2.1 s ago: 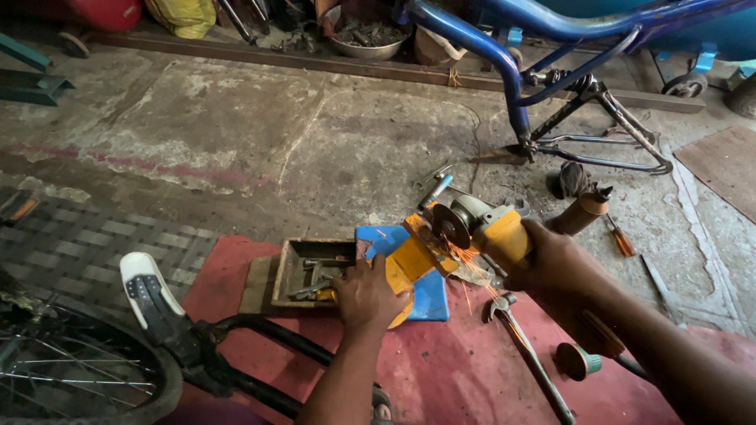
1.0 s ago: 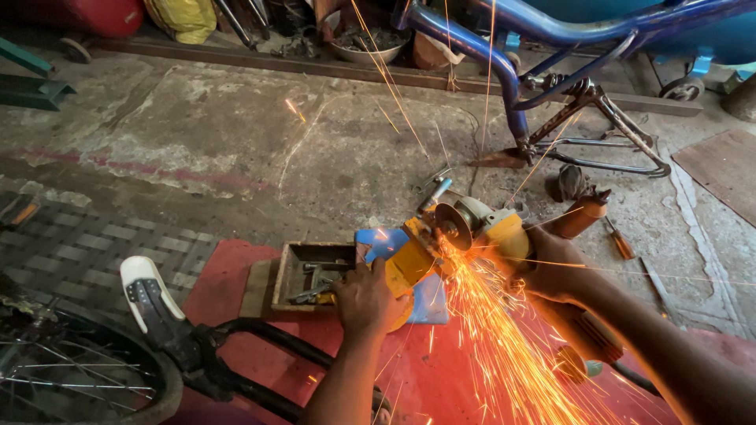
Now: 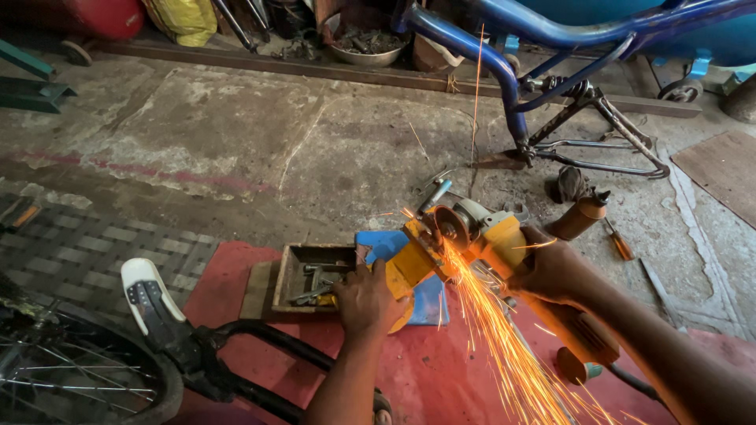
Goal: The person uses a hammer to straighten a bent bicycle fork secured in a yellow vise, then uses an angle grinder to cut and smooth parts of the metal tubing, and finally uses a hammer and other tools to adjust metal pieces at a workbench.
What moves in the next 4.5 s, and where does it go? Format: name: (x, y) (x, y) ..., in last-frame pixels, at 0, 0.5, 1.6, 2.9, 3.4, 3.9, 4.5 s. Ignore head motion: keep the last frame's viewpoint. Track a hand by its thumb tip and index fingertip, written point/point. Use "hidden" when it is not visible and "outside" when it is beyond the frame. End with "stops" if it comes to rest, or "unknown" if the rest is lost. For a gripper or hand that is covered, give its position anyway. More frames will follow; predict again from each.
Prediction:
yellow angle grinder: (508, 248) (506, 248) (506, 244) (575, 240) (631, 262) (617, 335) (627, 341)
yellow bench vise: (413, 264) (413, 264) (413, 264) (413, 264) (413, 264) (413, 264) (399, 258)
left hand: (407, 295)/(377, 262) (408, 297)/(378, 265) (406, 297)/(376, 264) (564, 302)/(537, 295) (632, 333)/(613, 328) (558, 325)/(540, 308) (449, 279)/(391, 234)
right hand: (505, 288)/(516, 233) (503, 286)/(512, 240) (500, 278)/(516, 236) (555, 241)/(560, 229) (616, 248)/(605, 248) (599, 322)/(603, 332) (614, 340)/(626, 346)

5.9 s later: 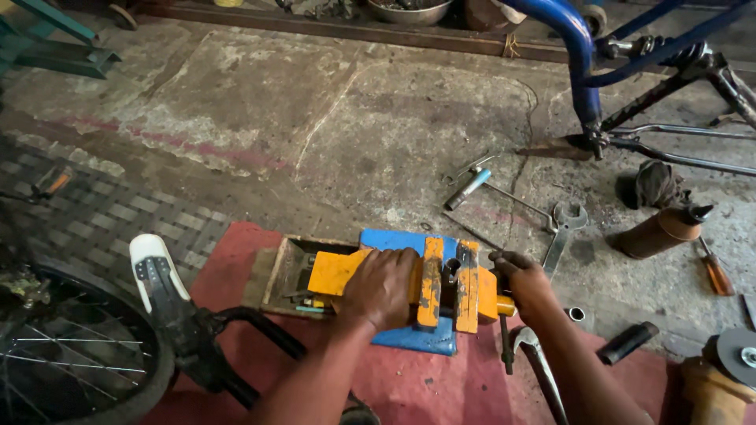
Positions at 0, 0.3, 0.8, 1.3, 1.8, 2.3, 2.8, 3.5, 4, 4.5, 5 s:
steel claw hammer: (542, 378) (542, 378) (593, 371) (543, 356) (549, 361) (555, 369) (539, 409) (539, 416) hidden outside outside
short dark metal tube: (451, 270) (451, 270) (451, 270) (451, 270) (451, 270) (451, 270) (451, 270) (451, 270) (451, 270) (451, 270) (465, 287)
left hand: (401, 287)/(410, 263) (401, 283)/(409, 264) (402, 279)/(411, 258) (406, 274)/(411, 256) (407, 281)/(407, 260) (408, 276)/(411, 258) (407, 281)/(409, 259) (416, 286)/(410, 258) (428, 320)/(414, 236) (467, 315)/(452, 257) (458, 267)/(450, 249)
right hand: (499, 258)/(492, 254) (526, 290)/(531, 285) (590, 322)/(578, 321) (524, 290)/(522, 261) (528, 281)/(530, 252) (530, 294)/(540, 266) (514, 306)/(536, 269) (476, 325)/(460, 291) (583, 281)/(571, 264) (552, 339)/(557, 340) (570, 328)/(573, 322)

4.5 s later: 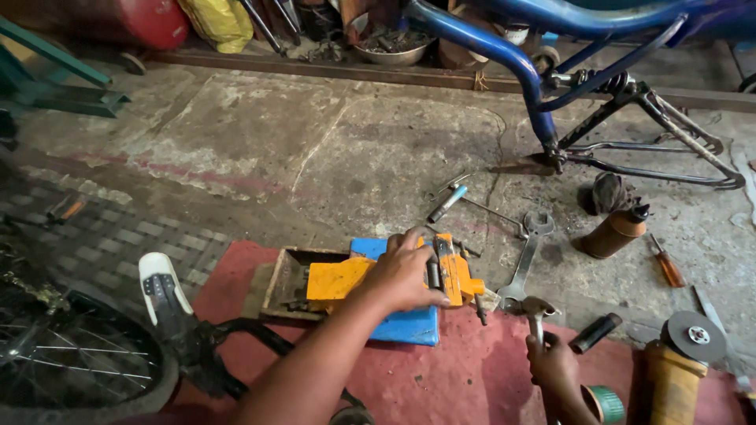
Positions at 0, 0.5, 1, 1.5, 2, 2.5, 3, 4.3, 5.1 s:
steel claw hammer: (545, 366) (537, 329) (537, 329) (537, 329) (537, 329) (537, 329) (537, 329) (586, 354) (387, 375)
yellow bench vise: (399, 281) (399, 281) (397, 281) (398, 282) (393, 283) (397, 273) (381, 279) stops
short dark metal tube: (433, 274) (431, 263) (430, 261) (432, 256) (425, 251) (429, 246) (396, 232) (385, 265) (379, 260)
left hand: (445, 304)/(430, 256) (435, 263)/(429, 250) (438, 271)/(427, 251) (439, 272)/(430, 252) (434, 269)/(427, 253) (439, 260)/(431, 246) (406, 234)/(398, 224) (395, 263)/(386, 244) (393, 255)/(396, 257)
right hand: (529, 337)/(534, 339) (543, 324)/(546, 320) (476, 303)/(461, 312) (474, 313)/(471, 319) (466, 226)/(458, 228) (516, 261)/(498, 261) (465, 237)/(459, 245) (562, 333)/(580, 336) (453, 321)/(468, 306)

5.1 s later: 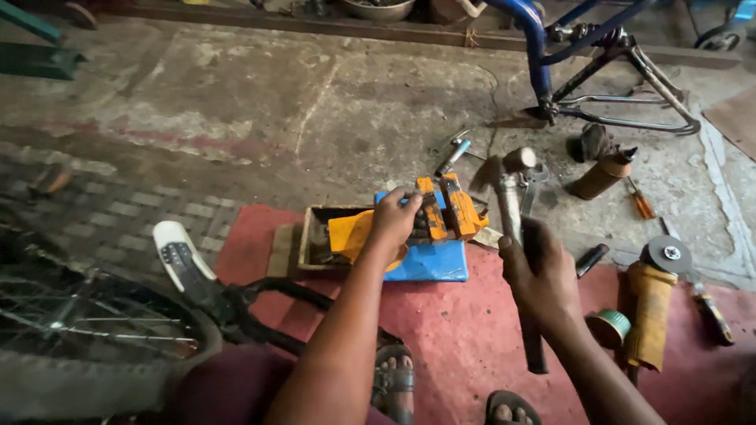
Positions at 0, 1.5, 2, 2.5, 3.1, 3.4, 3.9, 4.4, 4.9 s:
steel claw hammer: (519, 257) (468, 169) (470, 204) (480, 184) (466, 189) (468, 193) (479, 202) (472, 204) (483, 183)
right hand: (504, 241)/(512, 229) (473, 196)/(474, 155) (469, 215)/(453, 179) (469, 209)/(465, 174) (463, 210)/(461, 174) (463, 212)/(459, 179) (468, 217)/(454, 184) (465, 214)/(460, 179) (464, 210)/(459, 174)

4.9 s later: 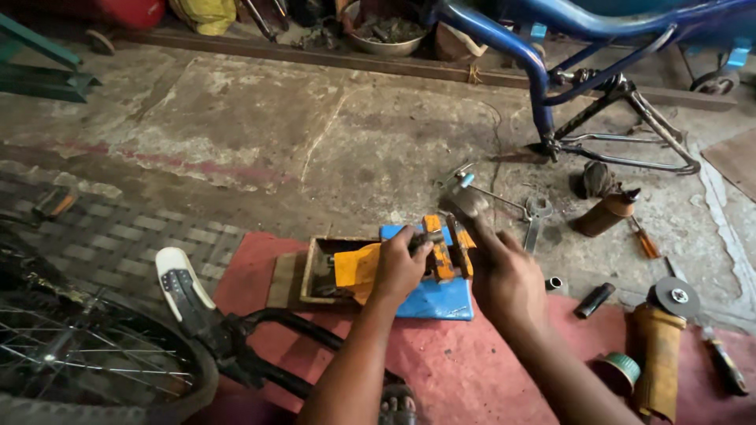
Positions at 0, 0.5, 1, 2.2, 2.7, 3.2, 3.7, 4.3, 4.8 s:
steel claw hammer: (494, 250) (493, 255) (478, 267) (491, 258) (493, 245) (484, 263) (485, 260) (476, 278) (492, 260)
right hand: (470, 252)/(464, 217) (475, 256)/(469, 219) (472, 262)/(452, 230) (478, 254)/(456, 216) (475, 241)/(464, 204) (468, 261)/(454, 225) (470, 257)/(454, 220) (468, 269)/(449, 235) (470, 256)/(465, 220)

